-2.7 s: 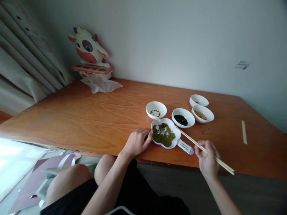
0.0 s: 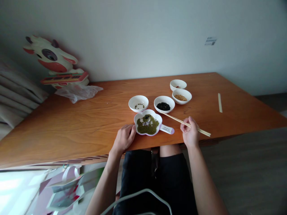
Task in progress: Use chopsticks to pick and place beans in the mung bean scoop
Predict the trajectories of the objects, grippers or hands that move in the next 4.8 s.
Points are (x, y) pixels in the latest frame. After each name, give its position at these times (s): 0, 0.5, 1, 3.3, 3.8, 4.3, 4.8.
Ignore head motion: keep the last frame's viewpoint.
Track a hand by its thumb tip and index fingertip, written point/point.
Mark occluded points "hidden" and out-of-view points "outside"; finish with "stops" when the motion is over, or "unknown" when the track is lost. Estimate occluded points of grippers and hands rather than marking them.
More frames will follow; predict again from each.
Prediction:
pair of wooden chopsticks: hidden (185, 127) (181, 107) (163, 111) stops
left hand: (136, 127)/(134, 135) (134, 125)/(132, 133) (134, 113)/(133, 119) (135, 121)/(137, 122) (133, 120)/(136, 124) (133, 122)/(137, 124) (134, 122)/(137, 124)

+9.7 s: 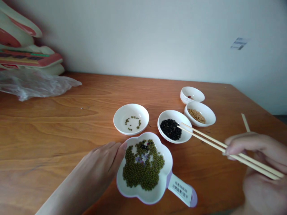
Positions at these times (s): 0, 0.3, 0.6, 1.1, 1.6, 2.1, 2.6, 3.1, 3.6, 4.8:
pair of wooden chopsticks: (229, 150) (212, 156) (190, 164) (188, 163) (188, 162) (189, 164) (188, 163) (188, 163) (190, 164) (192, 162)
left hand: (112, 159)/(127, 149) (115, 157)/(126, 150) (114, 158)/(132, 144) (114, 159)/(127, 147) (114, 160)/(125, 149) (117, 158)/(125, 152) (116, 158)/(124, 152) (115, 159)/(126, 150) stops

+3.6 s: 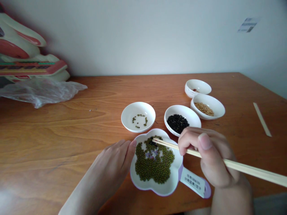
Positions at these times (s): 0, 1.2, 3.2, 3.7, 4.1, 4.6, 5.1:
left hand: (127, 156)/(136, 146) (126, 156)/(135, 146) (128, 153)/(134, 149) (130, 152)/(135, 152) (132, 151)/(135, 153) (129, 153)/(135, 150) (130, 152)/(136, 149)
right hand: (198, 139)/(186, 159) (196, 135)/(187, 156) (241, 156)/(210, 163) (204, 141)/(189, 159) (202, 142)/(187, 159) (202, 141)/(187, 158) (207, 142)/(188, 158)

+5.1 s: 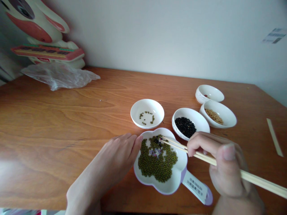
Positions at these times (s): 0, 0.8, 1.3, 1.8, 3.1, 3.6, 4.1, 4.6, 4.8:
pair of wooden chopsticks: (211, 161) (211, 161) (234, 167) (267, 177) (211, 166) (211, 168) (212, 169) (209, 168) (210, 168)
left hand: (135, 146)/(140, 145) (134, 147)/(140, 147) (129, 149)/(143, 142) (131, 148)/(149, 139) (133, 145)/(139, 143) (134, 146)/(139, 145) (133, 146)/(139, 145) (136, 146)/(140, 146) (136, 146)/(139, 147)
right hand: (223, 149)/(195, 162) (216, 146)/(195, 162) unknown

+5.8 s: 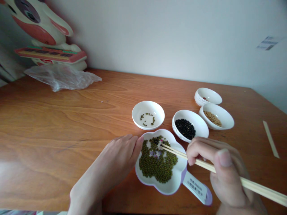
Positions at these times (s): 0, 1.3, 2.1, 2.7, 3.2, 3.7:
pair of wooden chopsticks: (212, 168) (241, 158) (204, 161) (208, 162) stops
right hand: (213, 154)/(196, 171) outside/(245, 164) (212, 151)/(189, 163) (218, 149)/(193, 163) stops

